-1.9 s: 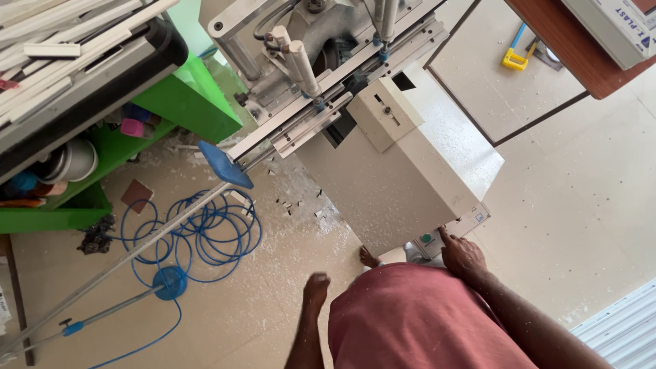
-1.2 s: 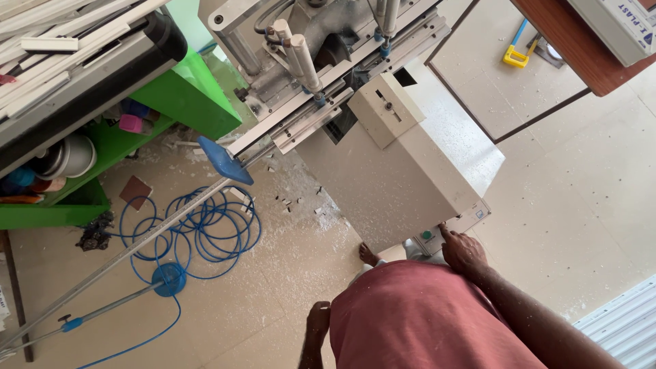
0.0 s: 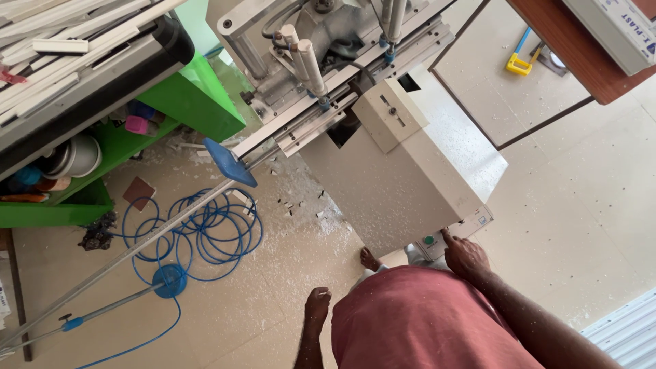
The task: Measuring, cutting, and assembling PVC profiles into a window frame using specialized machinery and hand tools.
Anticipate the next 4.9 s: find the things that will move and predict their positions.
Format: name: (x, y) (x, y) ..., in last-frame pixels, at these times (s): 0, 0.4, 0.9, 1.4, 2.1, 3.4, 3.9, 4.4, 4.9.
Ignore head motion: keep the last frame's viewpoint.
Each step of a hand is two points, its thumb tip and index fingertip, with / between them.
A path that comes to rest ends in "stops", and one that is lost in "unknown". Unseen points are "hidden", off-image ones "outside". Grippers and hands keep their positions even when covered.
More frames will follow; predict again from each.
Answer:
right hand: (447, 250)/(445, 228) (447, 251)/(445, 228) (448, 250)/(446, 229) (447, 247)/(445, 226) (455, 227)/(462, 220) (454, 220)/(460, 225) stops

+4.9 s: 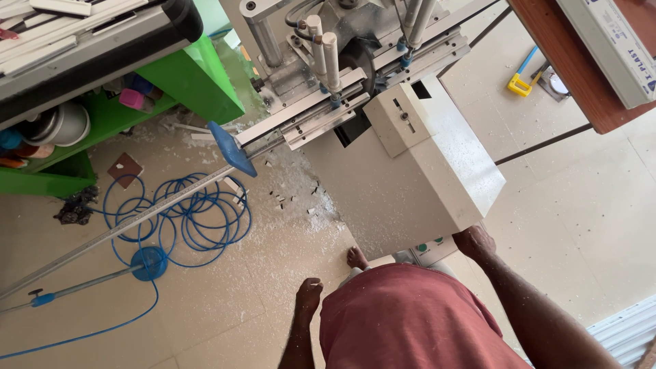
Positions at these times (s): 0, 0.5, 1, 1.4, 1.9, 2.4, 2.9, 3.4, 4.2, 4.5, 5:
long white PVC glazing bead: (300, 106) (300, 106) (300, 106) (299, 113) (299, 102) (311, 129) (375, 214) (531, 217) outside outside outside
left hand: (321, 283)/(317, 279) (321, 274)/(318, 270) (283, 160)/(281, 158) (255, 130)/(268, 134) (252, 124)/(269, 129) (268, 157)/(275, 153) (313, 239)/(326, 228) (476, 214)/(475, 211) outside outside outside
right hand: (452, 228)/(458, 232) (455, 228)/(461, 233) (460, 232)/(460, 234) (467, 255)/(474, 245) (474, 296)/(478, 292) (472, 280)/(470, 274) (515, 219)/(492, 210) outside/(651, 245) outside outside outside

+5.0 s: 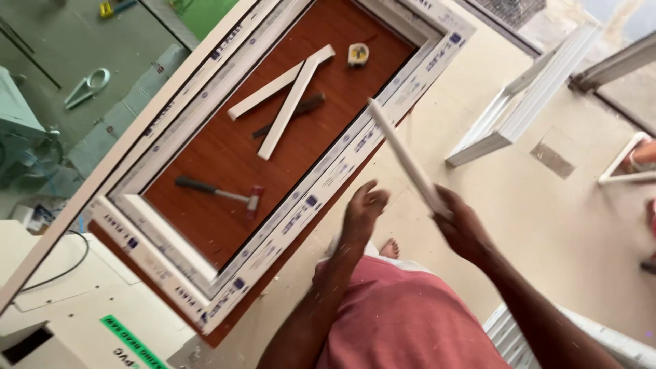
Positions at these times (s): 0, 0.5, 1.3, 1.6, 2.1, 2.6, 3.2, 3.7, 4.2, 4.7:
long white PVC glazing bead: (412, 169) (427, 66) (377, 41) (372, 46) (373, 49) (376, 47) (367, 48) (327, 70) (340, 74) (317, 114)
left hand: (384, 196)/(375, 185) (432, 71)/(424, 81) (383, 42)/(378, 57) (377, 46)/(370, 59) (378, 45)/(370, 60) (383, 41)/(375, 57) (360, 58)/(358, 61) (315, 149)/(309, 160) (276, 208)/(268, 222) (249, 226)/(235, 233)
right hand: (435, 216)/(441, 188) (445, 114)/(455, 82) (480, 87)/(478, 81) (474, 86)/(470, 83) (473, 100)/(469, 102) (472, 104)/(468, 106) (445, 38)/(436, 33) (356, 69)/(340, 54) (364, 84)/(355, 78) (338, 117)/(327, 110)

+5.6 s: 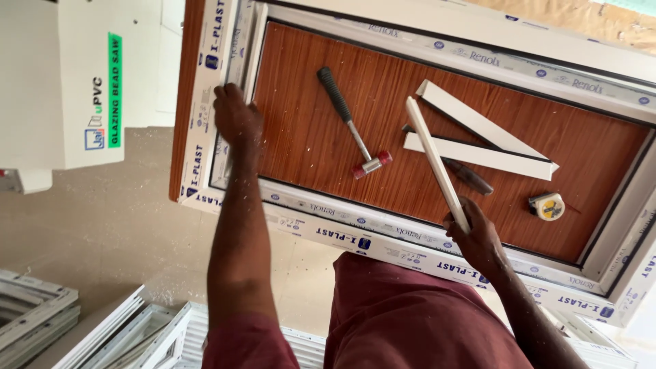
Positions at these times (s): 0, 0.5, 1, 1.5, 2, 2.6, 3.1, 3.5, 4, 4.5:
long white PVC glazing bead: (441, 176) (422, 152) (368, 193) (219, 179) (175, 166) (151, 170) (63, 291) (127, 256) (372, 189) (415, 147)
long white PVC glazing bead: (251, 82) (283, 116) (331, 179) (175, 170) (125, 172) (75, 184) outside (62, 268) (369, 180) (467, 130)
pair of short white PVC beads: (484, 141) (484, 141) (484, 141) (484, 141) (475, 146) (373, 189) (131, 136) (167, 136) (195, 124) (195, 124)
white and yellow tape measure: (548, 207) (548, 207) (548, 207) (548, 207) (548, 207) (548, 207) (548, 207) (548, 207) (548, 207) (555, 233)
left hand: (253, 104)/(236, 91) (301, 120)/(282, 113) (367, 190)/(366, 170) (221, 190)/(197, 170) (175, 198)/(153, 175) (153, 212)/(136, 188) (83, 311)/(54, 307) (128, 300)/(108, 279) (350, 201)/(362, 172) (404, 171)/(418, 146)
right hand: (450, 222)/(455, 201) (422, 201)/(428, 177) (376, 237)/(384, 190) (442, 218)/(448, 183) (484, 175)/(497, 126) (399, 215)/(400, 183) (162, 114)/(144, 120) (187, 110)/(162, 107) (477, 260)/(477, 243) (518, 241)/(544, 222)

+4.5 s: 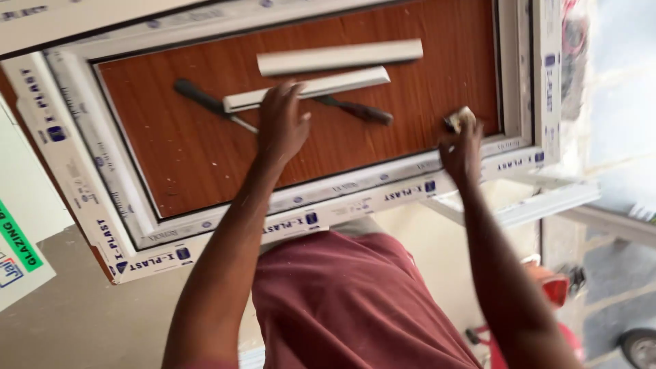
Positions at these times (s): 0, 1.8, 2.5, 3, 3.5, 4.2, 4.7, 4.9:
long white PVC glazing bead: (308, 89) hidden (373, 30) stops
white and yellow tape measure: (460, 120) hidden hidden (491, 142) (478, 140) (472, 140) (512, 133) (562, 130)
left hand: (308, 114)/(306, 86) (182, 171)/(180, 173) (354, 161)/(351, 150) (378, 146)/(380, 147) (376, 144)/(371, 145) (372, 148)/(370, 149) (352, 150)/(350, 148) (355, 148)/(351, 147)

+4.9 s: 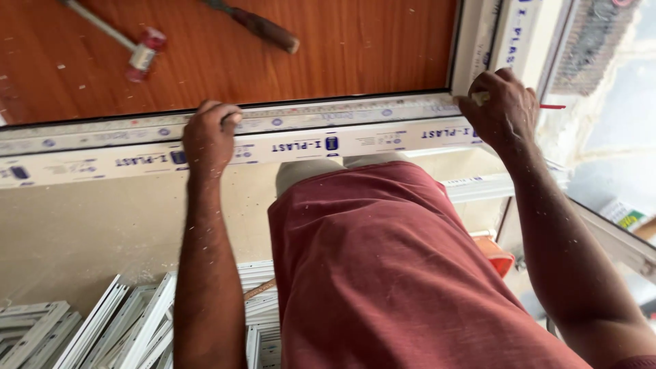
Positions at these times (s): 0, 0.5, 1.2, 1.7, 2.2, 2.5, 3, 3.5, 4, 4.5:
white and yellow tape measure: (479, 97) (491, 98) (490, 103) (494, 114) (495, 124) (496, 127) (492, 127) (488, 125) (475, 121) (471, 115)
left hand: (239, 115)/(235, 114) (241, 113)/(238, 111) (241, 100)/(241, 100) (247, 100)/(249, 101) (255, 104)/(257, 104) (259, 106)/(260, 106) (257, 111)/(257, 111) (254, 112)/(254, 112) (246, 122)/(244, 124) (241, 128)/(241, 129)
right hand: (452, 102)/(468, 98) (477, 92)/(491, 93) (484, 103)/(492, 101) (486, 111)/(496, 110) (487, 119)/(496, 120) (487, 122)/(496, 123) (481, 123)/(492, 125) (478, 121)/(488, 122) (466, 117)/(478, 117) (462, 112)/(473, 113)

